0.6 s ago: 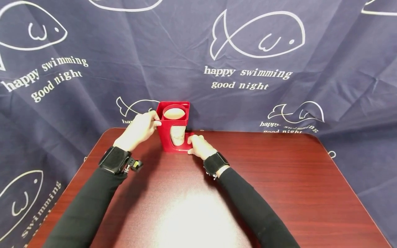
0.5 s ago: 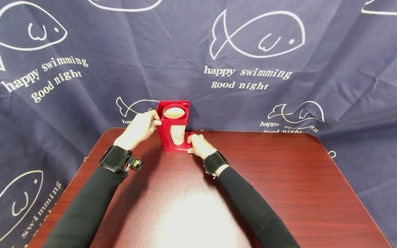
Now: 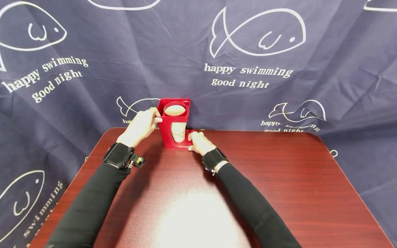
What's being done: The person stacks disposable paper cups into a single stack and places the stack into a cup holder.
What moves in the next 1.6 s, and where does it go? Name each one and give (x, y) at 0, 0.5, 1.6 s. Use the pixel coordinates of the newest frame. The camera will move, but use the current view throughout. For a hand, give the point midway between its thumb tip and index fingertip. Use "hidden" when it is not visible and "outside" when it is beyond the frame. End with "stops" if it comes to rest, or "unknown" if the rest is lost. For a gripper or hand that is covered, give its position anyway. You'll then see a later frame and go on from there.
left hand: (156, 119) (158, 116) (156, 145)
right hand: (186, 146) (187, 144) (203, 155)

